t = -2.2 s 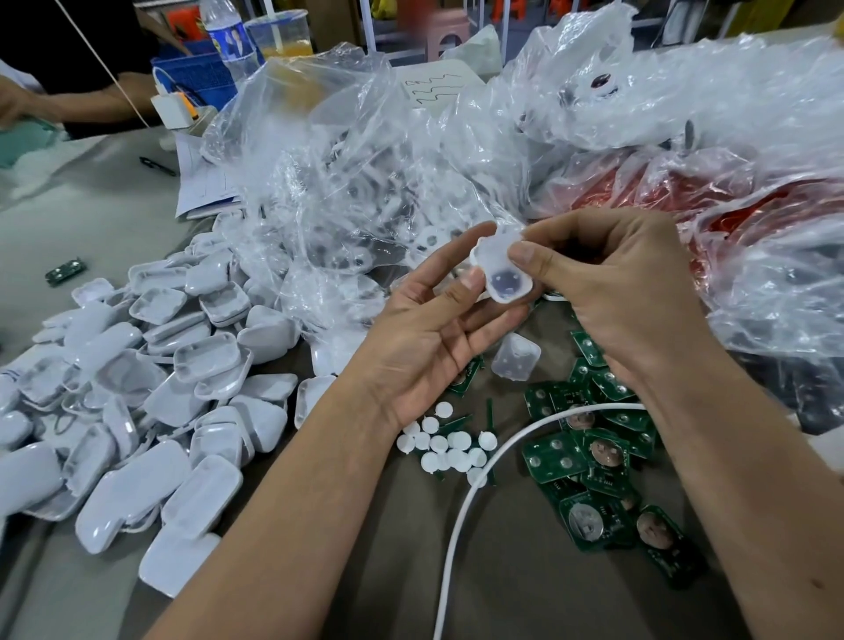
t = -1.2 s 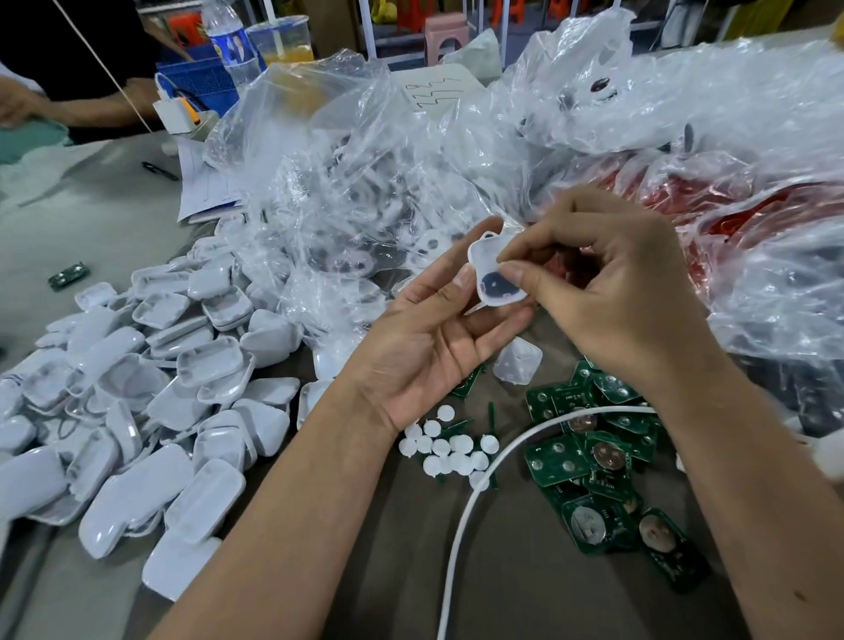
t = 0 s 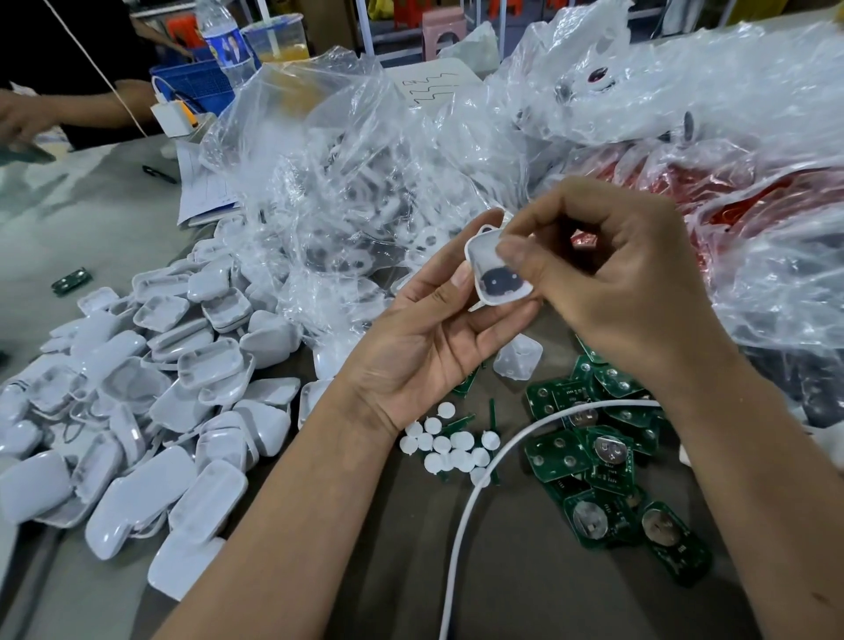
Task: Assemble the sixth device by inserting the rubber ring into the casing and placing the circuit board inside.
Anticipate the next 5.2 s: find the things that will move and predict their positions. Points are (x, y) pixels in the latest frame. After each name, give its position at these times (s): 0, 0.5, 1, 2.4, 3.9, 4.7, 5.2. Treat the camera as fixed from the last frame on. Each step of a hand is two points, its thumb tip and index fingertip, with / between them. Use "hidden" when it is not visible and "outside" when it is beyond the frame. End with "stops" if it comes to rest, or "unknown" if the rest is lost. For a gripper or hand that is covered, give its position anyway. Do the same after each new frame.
white device casing with loop: (497, 267) (488, 259) (487, 254) (478, 252) (406, 221) (386, 222) (457, 249)
translucent rubber insert: (498, 272) (487, 264) (487, 260) (480, 259) (411, 224) (391, 223) (466, 249)
green circuit board: (464, 381) (464, 381) (464, 381) (464, 381) (464, 381) (478, 360) (548, 303)
left hand: (478, 275)/(504, 225) (467, 269)/(492, 221) (467, 270)/(490, 215) (459, 264)/(480, 214) (391, 233)/(410, 203) (374, 232)/(403, 213) (457, 269)/(452, 236)
right hand: (502, 247)/(511, 250) (508, 242)/(496, 273) (525, 223)/(505, 246) (504, 241)/(493, 254) (477, 273)/(477, 286) (457, 338)/(464, 339) (537, 266)/(536, 273)

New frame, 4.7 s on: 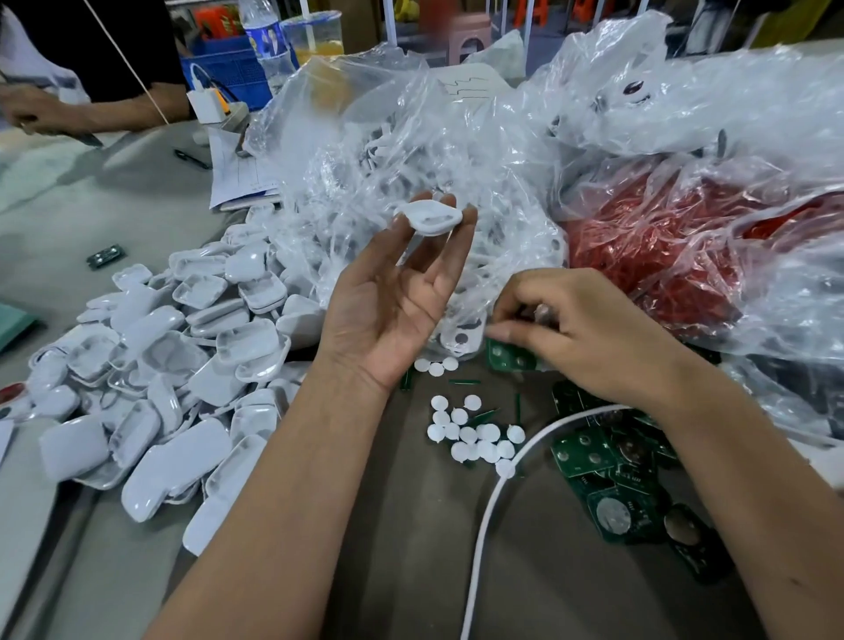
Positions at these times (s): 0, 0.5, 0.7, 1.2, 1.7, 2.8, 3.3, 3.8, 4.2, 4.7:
white device casing with loop: (430, 216) (500, 245) (491, 243) (481, 242) (491, 251) (490, 250) (486, 258) (506, 266) (528, 267) (540, 275)
translucent rubber insert: (434, 218) (509, 247) (499, 242) (489, 242) (498, 250) (498, 249) (497, 258) (515, 268) (535, 268) hidden
green circuit board with coin battery: (572, 397) (572, 397) (579, 401) (557, 277) (598, 267) (595, 265) (554, 244) (577, 229) (567, 238) (548, 262)
green circuit board: (510, 355) (581, 305) (579, 318) stops
left hand: (419, 225)/(446, 209) (501, 264)/(493, 234) (494, 257)/(492, 230) (472, 254)/(479, 232) (487, 266)/(486, 236) (493, 266)/(481, 236) (479, 284)/(477, 239) (502, 296)/(509, 243) (538, 301)/(518, 258) (554, 309)/(520, 271)
right hand: (488, 334)/(495, 334) (570, 269)/(567, 276) (549, 386)/(564, 378) (567, 281)/(571, 275) (594, 250)/(587, 244) (584, 256)/(616, 254) (549, 259)/(562, 233) (586, 220)/(577, 199) (572, 229)/(568, 217) (557, 243)/(567, 239)

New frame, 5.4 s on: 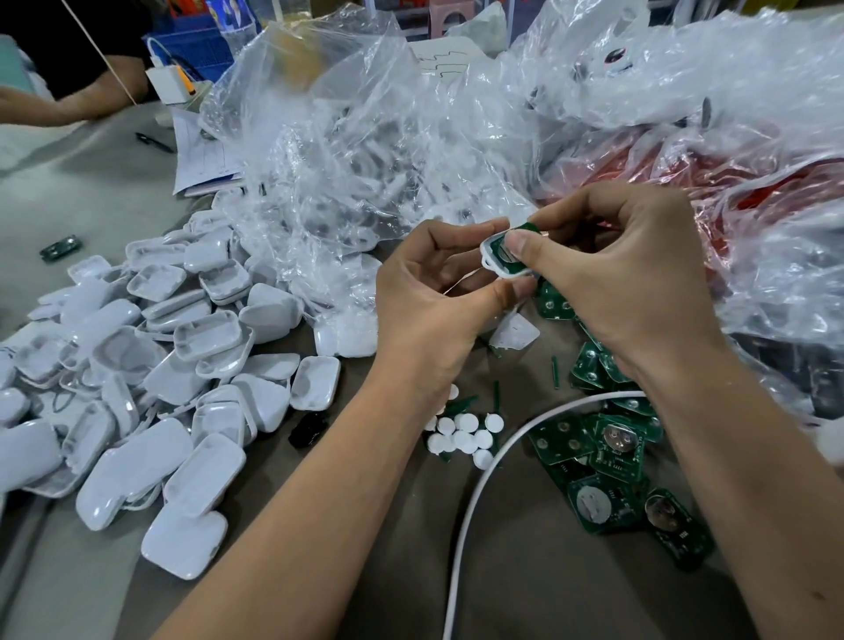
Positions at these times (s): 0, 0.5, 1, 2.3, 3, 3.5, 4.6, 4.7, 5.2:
white device casing with loop: (509, 256) (503, 256) (503, 259) (509, 252) (499, 251) (504, 245) (504, 259) (503, 258) (497, 244)
green circuit board with coin battery: (514, 248) (507, 252) (507, 255) (511, 252) (505, 251) (505, 246) (504, 261) (503, 261) (497, 247)
left hand: (527, 294)/(492, 253) (524, 293)/(489, 254) (526, 297)/(489, 253) (497, 261)/(518, 204) (497, 278)/(507, 209) (482, 240)/(522, 213) (477, 242)/(518, 242) (477, 242)/(518, 242) (477, 237)/(518, 219)
right hand: (505, 230)/(530, 227) (506, 247)/(511, 235) (506, 264)/(514, 244) (508, 253)/(517, 227) (508, 255)/(513, 236) (499, 243)/(523, 227) (494, 258)/(512, 242) (496, 261)/(510, 240) (496, 240)/(522, 209)

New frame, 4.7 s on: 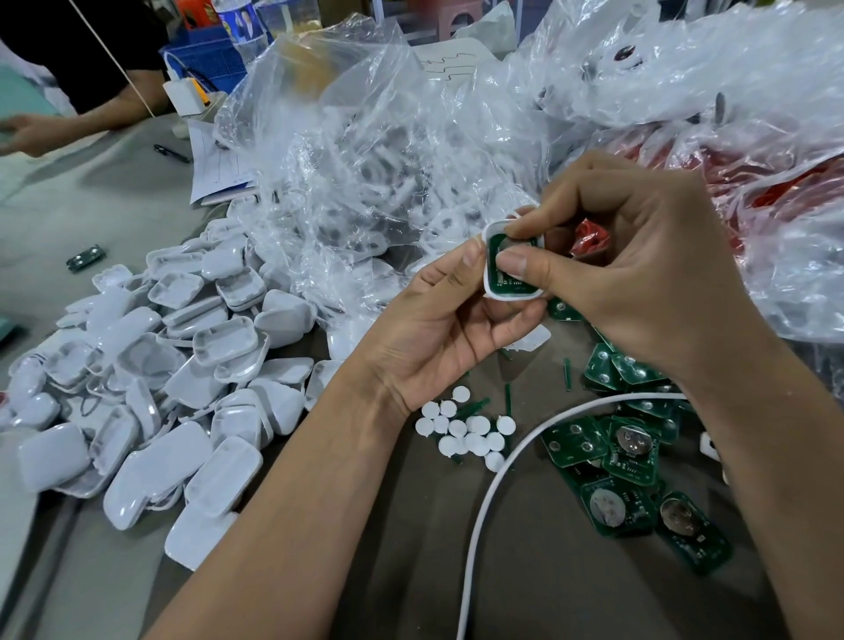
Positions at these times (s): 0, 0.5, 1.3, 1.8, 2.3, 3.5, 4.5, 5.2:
white device casing with loop: (512, 260) (505, 246) (483, 242) (487, 232) (485, 234) (305, 163) (469, 226) (488, 236)
green circuit board with coin battery: (512, 263) (505, 249) (483, 242) (487, 234) (485, 235) (306, 157) (471, 223) (490, 233)
white plastic back cover: (320, 381) (320, 381) (320, 381) hidden hidden hidden (542, 205) (584, 171)
left hand: (485, 245)/(526, 244) (485, 240)/(526, 221) (465, 237)/(489, 235) (464, 225)/(505, 205) (469, 224)/(505, 196) (298, 181)/(313, 153) (473, 262)/(462, 213) (495, 269)/(472, 223)
right hand: (504, 263)/(518, 242) (504, 243)/(529, 211) (501, 235)/(508, 250) (554, 194)/(525, 206) (543, 208)/(514, 251) (329, 399)/(334, 395) (567, 206)/(557, 178) (602, 178)/(601, 145)

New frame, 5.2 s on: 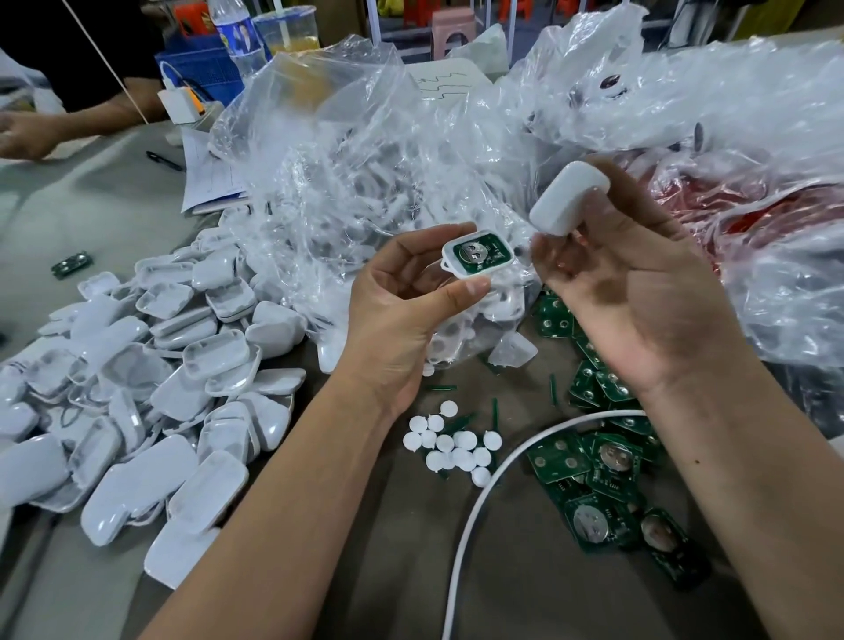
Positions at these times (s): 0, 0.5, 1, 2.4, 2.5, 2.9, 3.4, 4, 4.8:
white device casing with loop: (477, 255) (485, 257) (497, 268) (503, 269) (502, 270) (502, 273) (506, 275) (502, 275) (500, 281)
white plastic back cover: (568, 198) (532, 228) (503, 254) (503, 259) (502, 260) (503, 264) (507, 266) (503, 267) (501, 274)
left hand: (484, 288)/(462, 242) (494, 295)/(463, 253) (508, 301)/(477, 257) (495, 278)/(485, 272) (496, 282)/(486, 275) (497, 286)/(484, 284) (499, 285)/(489, 286) (501, 295)/(488, 268) (481, 284)/(479, 280)
right hand: (586, 204)/(585, 173) (543, 229)/(542, 204) (508, 244)/(524, 220) (502, 259)/(515, 231) (503, 259)/(516, 232) (505, 260)/(515, 237) (508, 256)/(516, 244) (503, 258)/(515, 243) (491, 277)/(505, 245)

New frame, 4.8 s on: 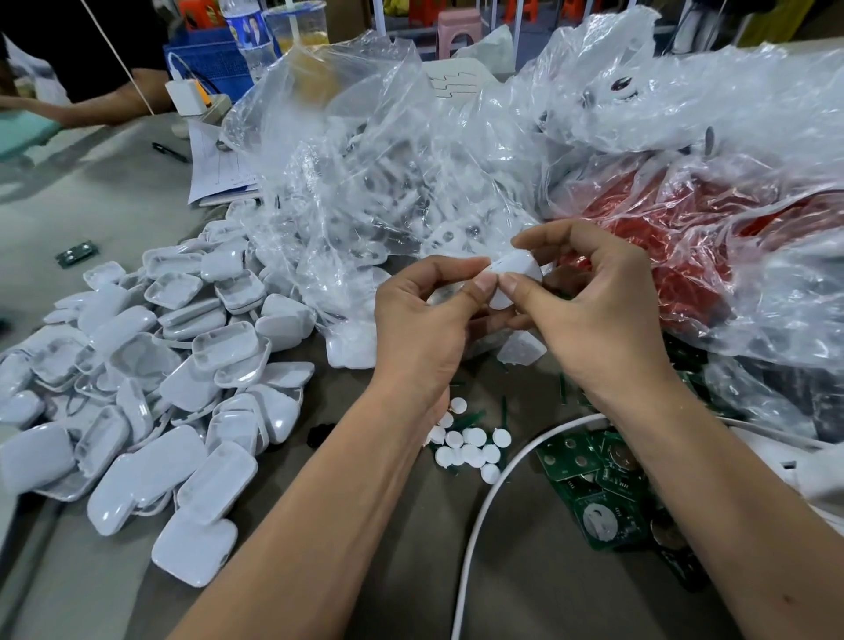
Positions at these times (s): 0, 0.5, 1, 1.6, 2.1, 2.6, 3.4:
white device casing with loop: (512, 278) (505, 259) (510, 258) (509, 250) (489, 274) (500, 261) (503, 287)
white plastic back cover: (513, 272) (505, 253) (512, 251) (509, 244) (489, 274) hidden hidden
left hand: (493, 281)/(491, 277) (490, 275)/(490, 254) (492, 270)/(494, 255) (488, 264)/(488, 260) (473, 264)/(469, 277) (469, 255)/(482, 267) (473, 275)/(486, 285)
right hand: (502, 275)/(517, 243) (506, 259)/(517, 242) (506, 259)/(525, 252) (506, 259)/(525, 239) (515, 267)/(512, 253) (524, 252)/(510, 270) (516, 263)/(503, 278)

